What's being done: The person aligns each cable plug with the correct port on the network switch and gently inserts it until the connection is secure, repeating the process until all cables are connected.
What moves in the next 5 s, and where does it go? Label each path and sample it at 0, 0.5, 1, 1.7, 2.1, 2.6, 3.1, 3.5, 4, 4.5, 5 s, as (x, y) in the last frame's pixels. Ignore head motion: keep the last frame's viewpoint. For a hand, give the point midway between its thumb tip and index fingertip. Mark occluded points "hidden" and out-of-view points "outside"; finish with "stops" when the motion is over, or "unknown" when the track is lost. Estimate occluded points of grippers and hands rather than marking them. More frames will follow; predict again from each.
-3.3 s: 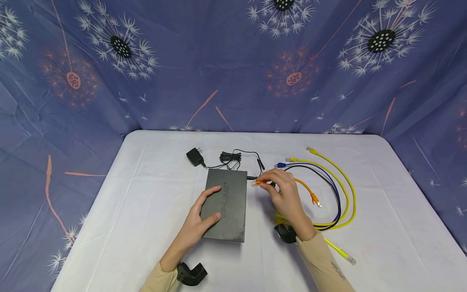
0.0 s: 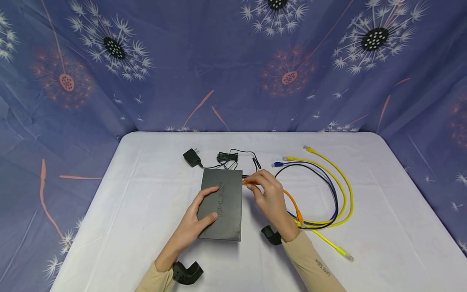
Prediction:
orange ethernet cable: (284, 191) (285, 190) (262, 180) (269, 179) (270, 187) stops
left hand: (222, 201) (222, 199) (221, 198) (218, 197) (216, 197) (214, 199) stops
right hand: (250, 183) (252, 182) (259, 181) (277, 180) (286, 182) (292, 184) (294, 189) (296, 194) (294, 199) (293, 201) (293, 204)

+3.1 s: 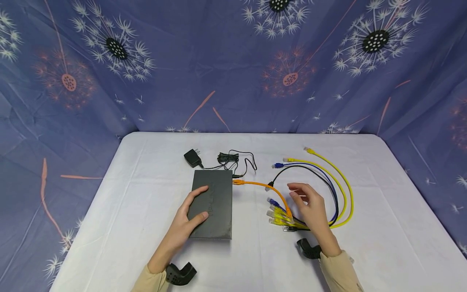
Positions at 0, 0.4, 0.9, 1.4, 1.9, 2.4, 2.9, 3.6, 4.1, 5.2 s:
right hand: (295, 190) (296, 195) (295, 200) (294, 203) (294, 205) (293, 207) (297, 202) (295, 196) (296, 195) (285, 197)

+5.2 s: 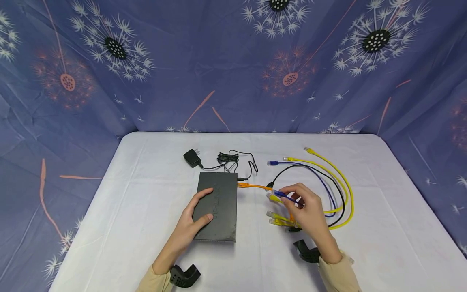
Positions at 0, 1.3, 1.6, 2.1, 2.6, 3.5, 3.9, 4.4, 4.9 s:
blue ethernet cable: (328, 190) (312, 185) (311, 186) (308, 185) (308, 185) (301, 183) stops
right hand: (285, 197) (265, 195) (262, 195) (259, 195) (256, 195) (256, 199) stops

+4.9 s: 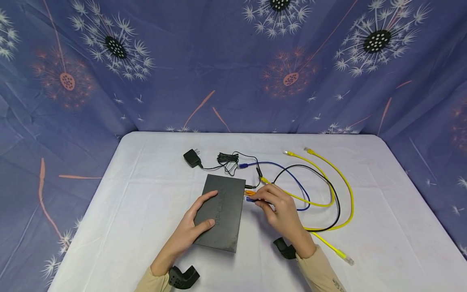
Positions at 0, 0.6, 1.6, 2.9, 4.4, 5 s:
right hand: (258, 201) (258, 199) (255, 197) (258, 199) (273, 193) (279, 190)

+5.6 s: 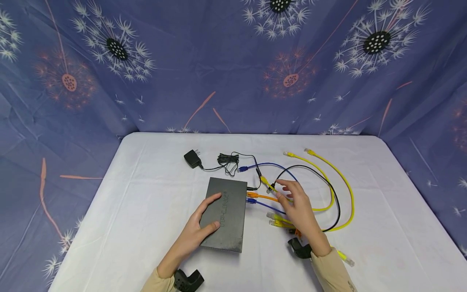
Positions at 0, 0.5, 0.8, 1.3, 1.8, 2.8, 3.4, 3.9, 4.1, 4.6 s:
right hand: (281, 188) (280, 187) (279, 187) (282, 186) (285, 186) (288, 187) (283, 191) (279, 195) (277, 195) (270, 200)

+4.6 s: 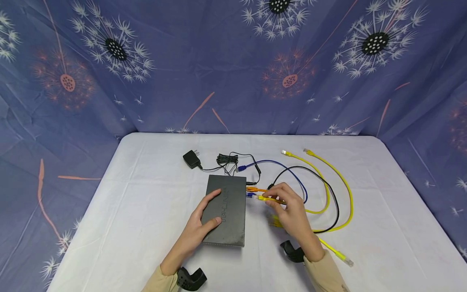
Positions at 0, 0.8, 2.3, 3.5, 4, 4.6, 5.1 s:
dark gray network switch: (225, 210) (226, 210) (226, 208) (225, 204) stops
right hand: (269, 200) (262, 202) (260, 201) (258, 195) (257, 193) (261, 195) (275, 195)

